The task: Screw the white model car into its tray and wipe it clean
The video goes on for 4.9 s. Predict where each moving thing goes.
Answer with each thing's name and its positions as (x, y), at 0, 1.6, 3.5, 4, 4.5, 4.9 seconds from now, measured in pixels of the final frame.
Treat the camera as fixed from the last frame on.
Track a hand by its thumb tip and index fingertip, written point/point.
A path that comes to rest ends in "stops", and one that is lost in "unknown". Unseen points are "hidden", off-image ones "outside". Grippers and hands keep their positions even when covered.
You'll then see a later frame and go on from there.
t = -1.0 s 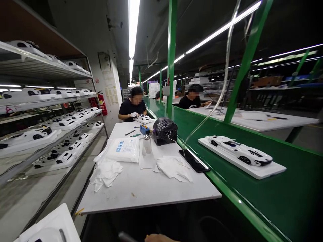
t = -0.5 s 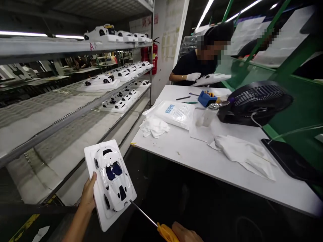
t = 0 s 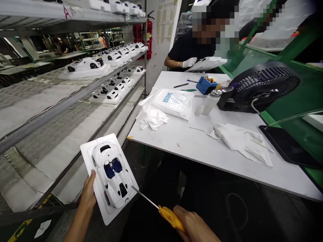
white model car on foam tray: (112, 175) (215, 219) (155, 171) (105, 175) (110, 174) (110, 174)
yellow air blow gun with metal nozzle: hidden outside hidden (144, 207) (143, 197) (146, 193)
left hand: (96, 170)/(99, 167) (184, 194)/(185, 194) (137, 160)/(142, 155) (90, 174)/(93, 170) (96, 172)/(99, 169) (97, 172)/(100, 169)

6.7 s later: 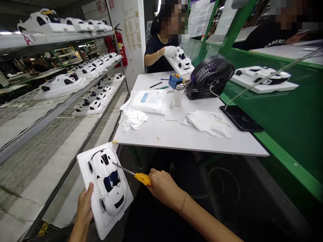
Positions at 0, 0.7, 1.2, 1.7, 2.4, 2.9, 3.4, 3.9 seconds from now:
white model car on foam tray: (108, 185) (113, 172) (117, 161) (158, 169) (166, 172) (167, 174) stops
yellow air blow gun with metal nozzle: (142, 179) (180, 207) (310, 184) (278, 161) (291, 161) stops
right hand: (148, 183)/(152, 184) (186, 212)/(184, 215) (274, 170)/(276, 163) (269, 168)/(295, 162) (190, 187)/(182, 181) (189, 189)/(182, 176) (188, 188)/(180, 180) (186, 186)/(178, 181)

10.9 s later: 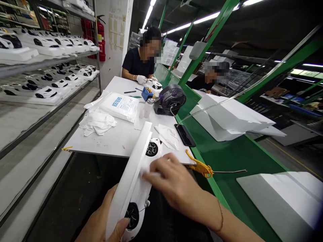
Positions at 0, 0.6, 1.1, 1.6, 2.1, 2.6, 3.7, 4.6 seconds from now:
white model car on foam tray: hidden (132, 189) (127, 185) (124, 185) (121, 183) (119, 186) (104, 191) (114, 194)
white wiping cloth: (147, 174) (161, 193) (137, 235) (140, 197) (160, 217) (137, 236) (141, 151) (117, 154)
right hand: (161, 174)/(147, 172) (172, 191)/(159, 182) (142, 234)/(139, 237) (150, 201)/(141, 189) (167, 215)/(159, 202) outside/(128, 237) (144, 155)/(142, 146) (128, 151)/(119, 151)

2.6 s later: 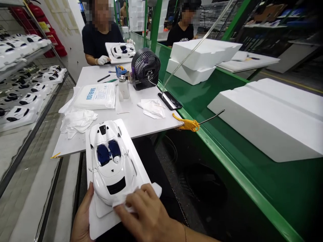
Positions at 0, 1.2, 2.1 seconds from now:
white model car on foam tray: (112, 168) (107, 177) (117, 176)
white wiping cloth: (126, 200) (119, 132) (95, 143)
left hand: (102, 184)/(111, 176) (95, 193)/(100, 186) (93, 188)/(100, 184)
right hand: (126, 212)/(117, 203) (123, 134)/(119, 127) (105, 136)/(97, 140)

